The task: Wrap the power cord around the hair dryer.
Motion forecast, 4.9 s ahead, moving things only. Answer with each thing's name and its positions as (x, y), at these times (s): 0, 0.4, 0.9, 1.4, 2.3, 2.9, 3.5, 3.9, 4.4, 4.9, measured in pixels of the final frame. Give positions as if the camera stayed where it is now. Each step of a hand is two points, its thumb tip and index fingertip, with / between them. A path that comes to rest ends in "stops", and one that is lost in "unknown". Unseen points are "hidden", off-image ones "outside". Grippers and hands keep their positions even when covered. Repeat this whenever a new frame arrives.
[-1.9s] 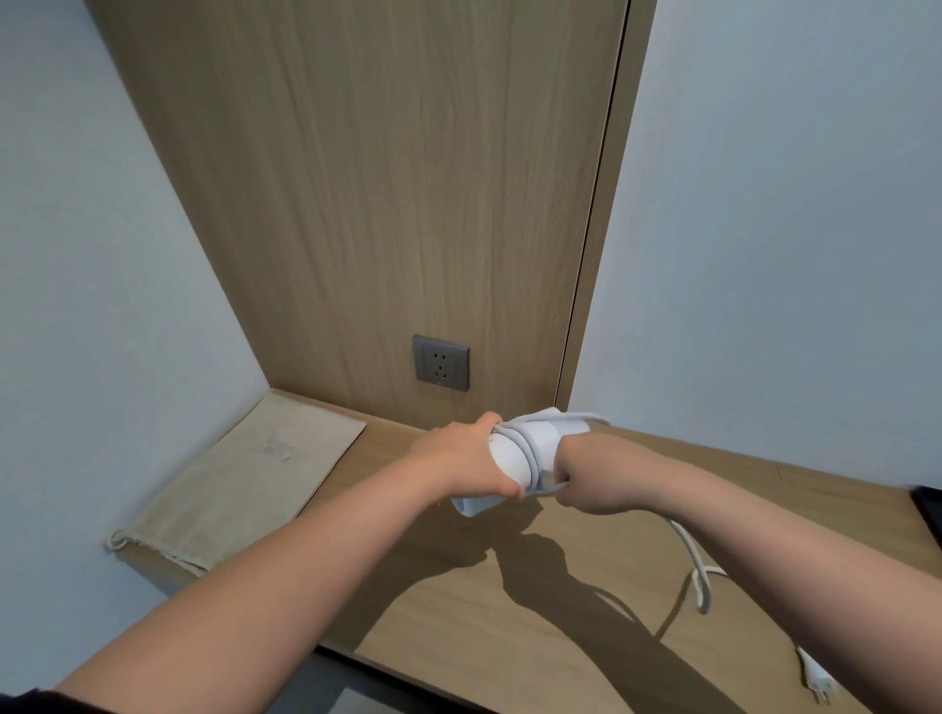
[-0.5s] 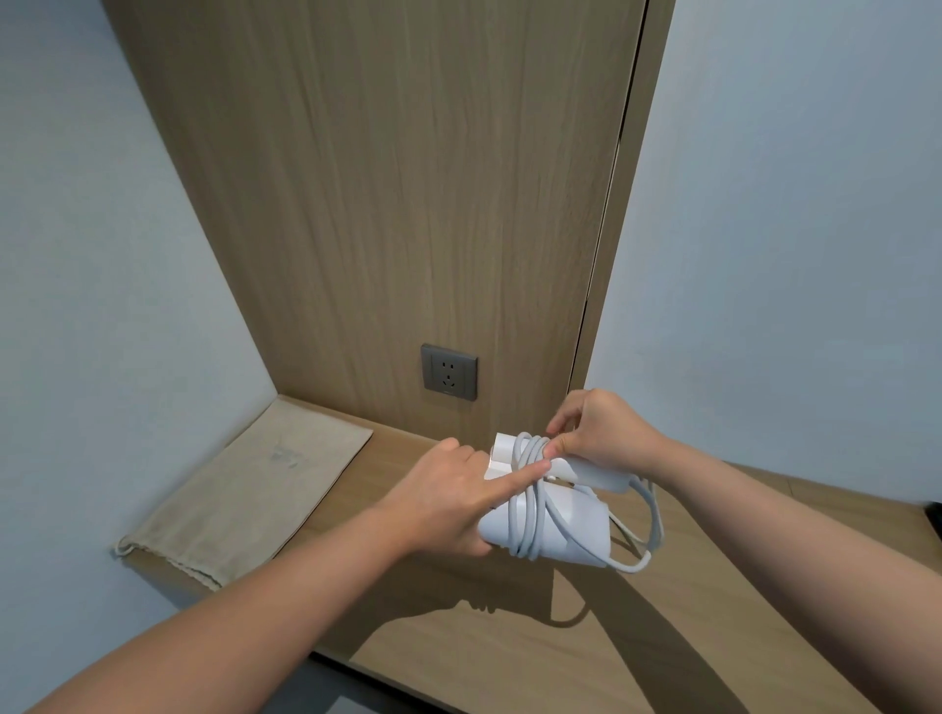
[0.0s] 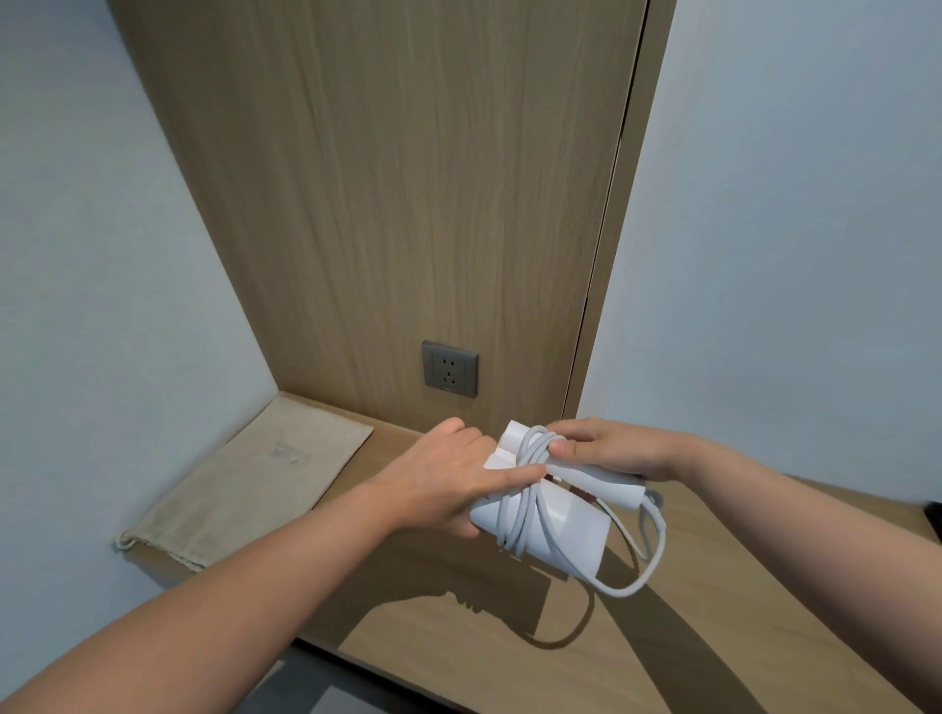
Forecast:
white hair dryer with cord: (548, 508) (544, 509) (543, 480) (534, 464) (554, 502) (540, 478) (529, 462) (520, 453) (499, 453) (517, 480)
left hand: (483, 521)/(538, 456) (482, 512)/(540, 463) (498, 465)/(522, 422) (529, 452)/(520, 425) (478, 501)/(562, 455) (500, 524)/(520, 422) (526, 513)/(499, 422) (520, 501)/(489, 419) (475, 479)/(493, 395) (466, 491)/(521, 427)
right hand: (538, 450)/(528, 450) (533, 431)/(532, 453) (562, 416)/(551, 452) (566, 406)/(551, 438) (535, 421)/(544, 463) (597, 454)/(596, 457) (566, 470)/(560, 493) (560, 476)/(554, 501) (551, 481)/(579, 494) (540, 406)/(561, 407)

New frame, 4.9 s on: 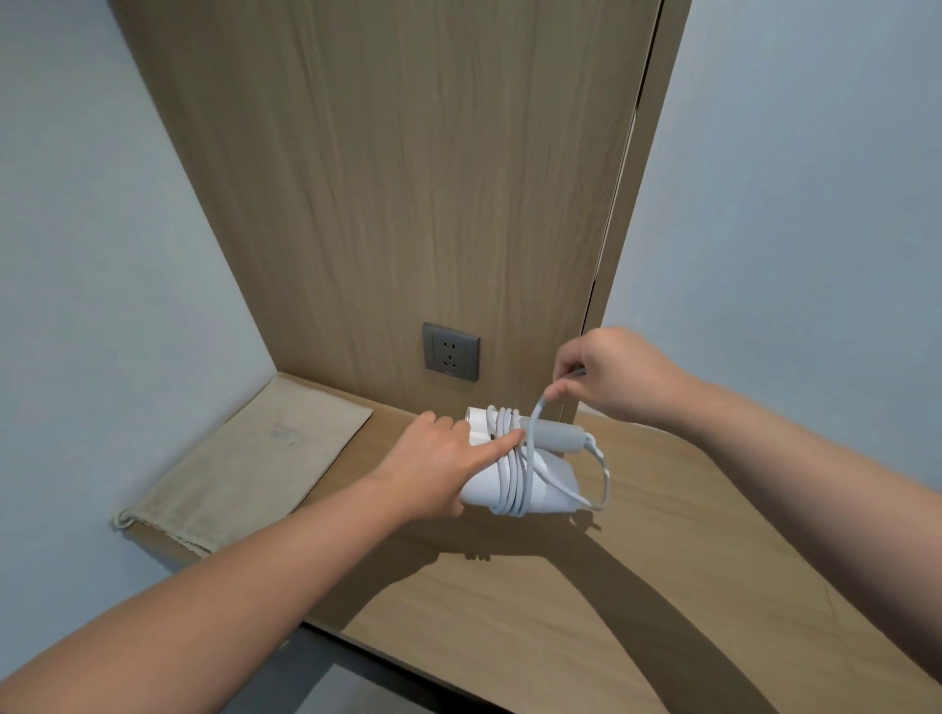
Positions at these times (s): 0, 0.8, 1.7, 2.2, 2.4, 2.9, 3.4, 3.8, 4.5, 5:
white hair dryer with cord: (518, 468) (547, 466) (542, 467) (537, 480) (509, 469) (504, 448) (499, 434) (512, 451) (531, 453) (538, 463)
left hand: (466, 477)/(523, 414) (510, 514)/(530, 409) (508, 499)/(537, 400) (500, 519)/(536, 427) (486, 518)/(495, 414) (499, 490)/(482, 410) (495, 463)/(493, 424) (511, 475)/(496, 428) (513, 490)/(516, 395) (519, 496)/(541, 414)
right hand: (543, 392)/(565, 394) (585, 344)/(581, 353) (556, 412)/(560, 422) (539, 438)/(560, 430) (612, 353)/(606, 376) (583, 448)/(570, 451) (623, 409)/(600, 421) (583, 445)/(580, 458) (564, 445)/(571, 459) (567, 425)/(559, 445)

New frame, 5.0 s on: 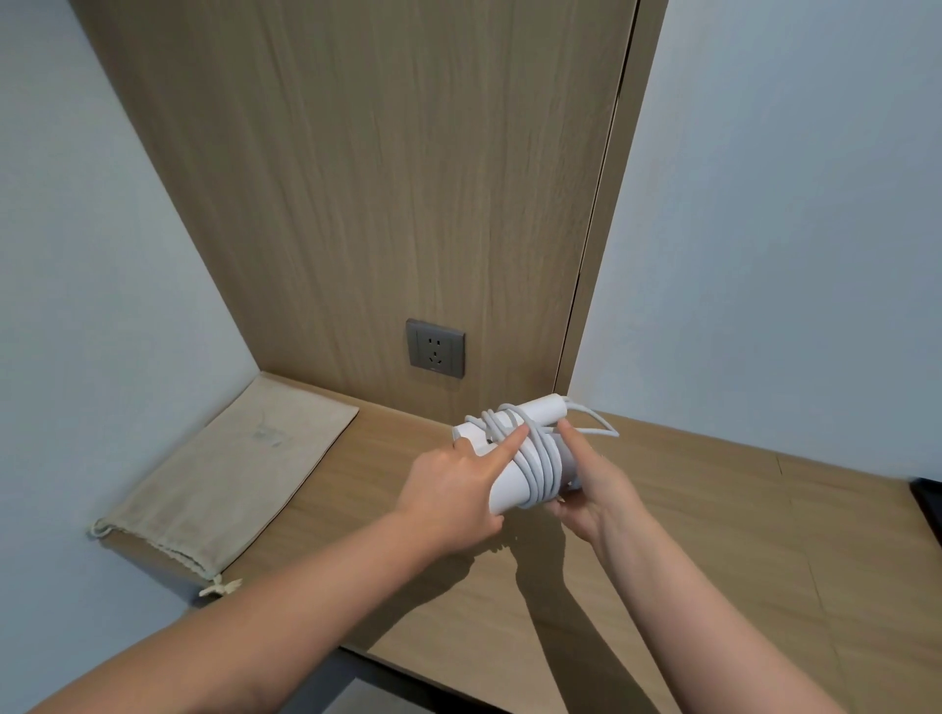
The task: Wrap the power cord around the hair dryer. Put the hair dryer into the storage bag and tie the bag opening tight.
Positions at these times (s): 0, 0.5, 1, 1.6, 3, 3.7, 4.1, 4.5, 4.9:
white hair dryer with cord: (525, 459) (528, 457) (503, 486) (466, 483) (575, 527) (562, 572) (552, 562) (558, 546) (547, 542)
beige drawstring storage bag: (233, 470) (233, 470) (233, 470) (247, 477) (391, 524) (407, 536) (413, 547) (433, 538) (420, 533)
left hand: (506, 494)/(527, 410) (505, 500)/(535, 425) (433, 465)/(436, 426) (299, 526)/(296, 521) (486, 524)/(481, 531) (504, 525)/(504, 532) (508, 528)/(509, 517) (531, 533)/(529, 509) (511, 546)/(495, 551)
right hand: (553, 420)/(546, 440) (568, 428)/(562, 438) (541, 455)/(536, 461) (503, 456)/(503, 461) (625, 508)/(618, 516) (613, 551)/(599, 557) (601, 551)/(595, 556) (580, 535)/(576, 537) (562, 544)/(548, 536)

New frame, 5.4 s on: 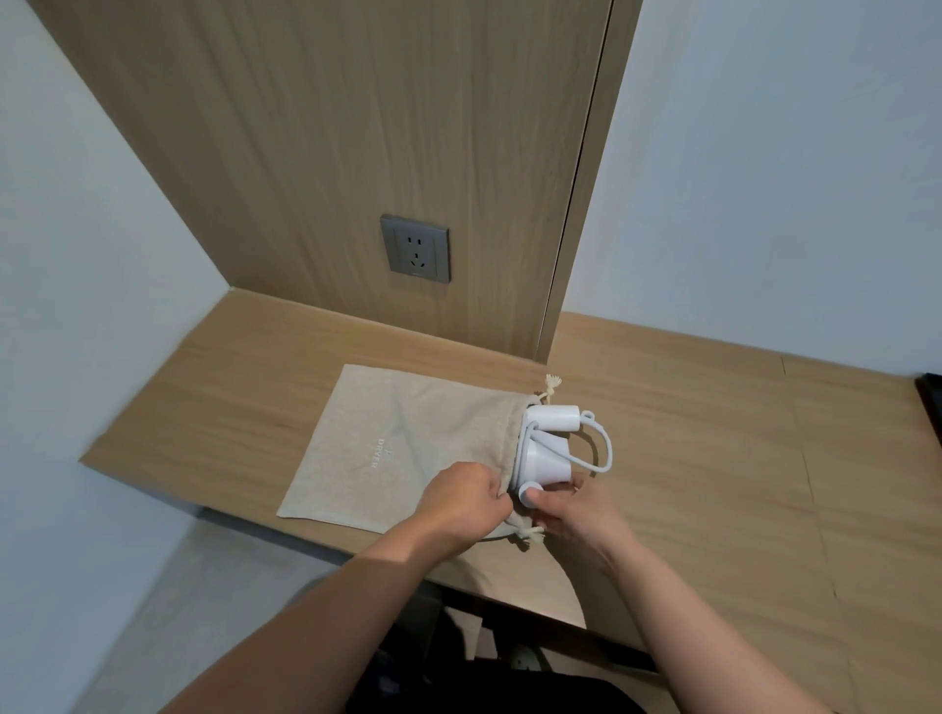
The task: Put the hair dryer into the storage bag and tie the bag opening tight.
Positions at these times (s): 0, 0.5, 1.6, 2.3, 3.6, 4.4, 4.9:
white hair dryer with cord: (545, 449) (537, 451) (535, 447) (532, 438) (496, 426) (446, 395) hidden
beige drawstring storage bag: (408, 448) (411, 435) (404, 431) (405, 418) (403, 401) (394, 389) (470, 329)
left hand: (503, 494)/(484, 507) (495, 493)/(477, 505) (514, 404)/(504, 410) (519, 405)/(526, 382) (455, 504)/(439, 516) (389, 406)/(402, 424) (345, 226)/(347, 239)
right hand: (522, 495)/(527, 487) (523, 512)/(504, 509) (563, 425)/(559, 439) (564, 432)/(552, 431) (477, 439)/(480, 439) (506, 352)/(510, 370) (570, 197)/(568, 219)

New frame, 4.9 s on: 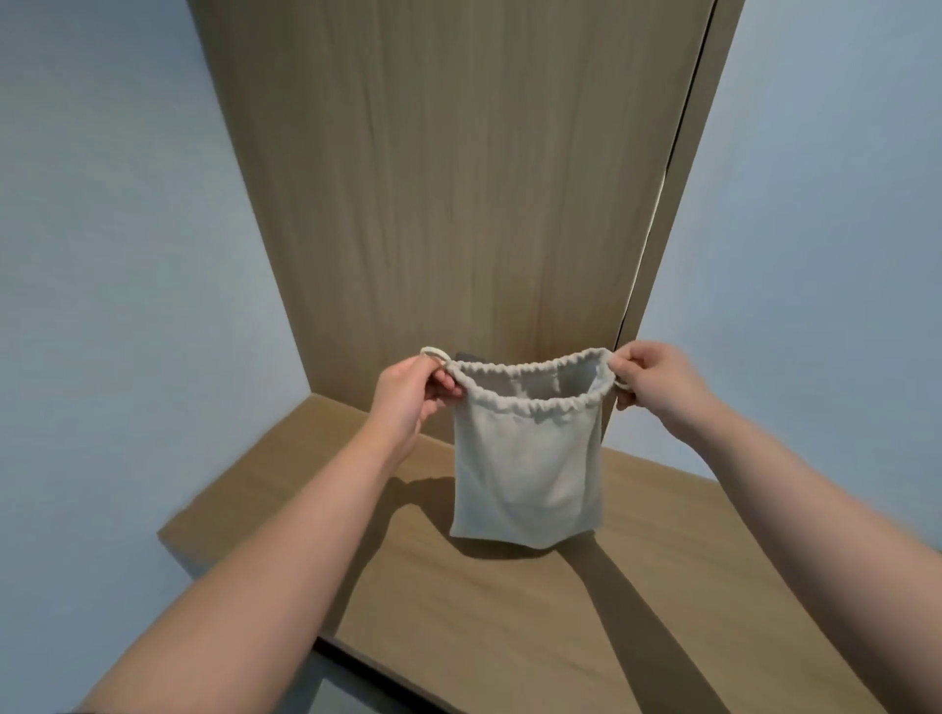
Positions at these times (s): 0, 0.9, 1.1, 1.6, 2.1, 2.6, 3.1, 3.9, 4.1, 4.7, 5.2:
beige drawstring storage bag: (527, 456) (532, 480) (533, 482) (531, 485) (520, 478) (523, 480) (524, 470) (527, 483) (526, 483) (515, 493) (430, 469)
left hand: (440, 366)/(443, 378) (529, 384)/(521, 339) (543, 421)/(528, 426) (546, 415)/(532, 427) (470, 408)/(462, 423) (473, 415)/(473, 448) (468, 386)/(489, 384) (430, 393)/(443, 407) (472, 392)/(454, 399) (517, 439)/(504, 442) (423, 422)/(409, 400)
right hand: (612, 361)/(610, 378) (628, 303)/(620, 301) (641, 303)/(624, 295) (607, 399)/(606, 438) (581, 386)/(574, 390) (585, 387)/(579, 391) (612, 390)/(605, 394) (630, 386)/(617, 393) (604, 368)/(597, 377) (538, 463)/(536, 436) (435, 398)/(437, 412)

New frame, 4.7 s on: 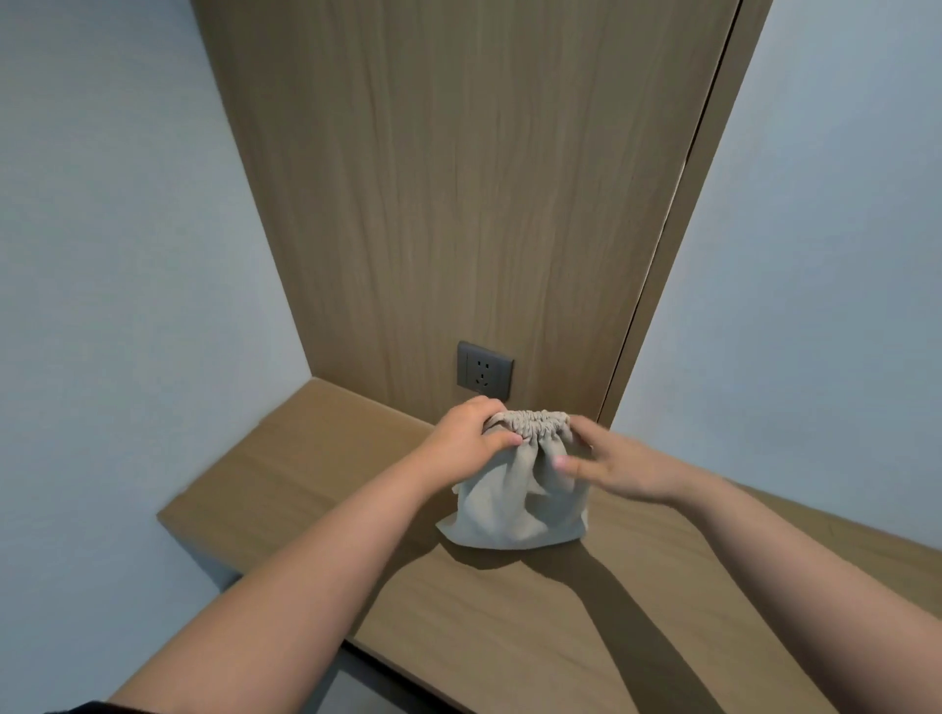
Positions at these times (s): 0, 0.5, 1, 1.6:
beige drawstring storage bag: (518, 489) (431, 461) (304, 396) (322, 441)
left hand: (521, 433)/(508, 436) (425, 413)/(411, 389) (267, 407)/(280, 407) (309, 464)/(289, 423)
right hand: (543, 460)/(541, 431) (438, 388)/(440, 403) (320, 405)/(307, 403) (326, 458)/(354, 430)

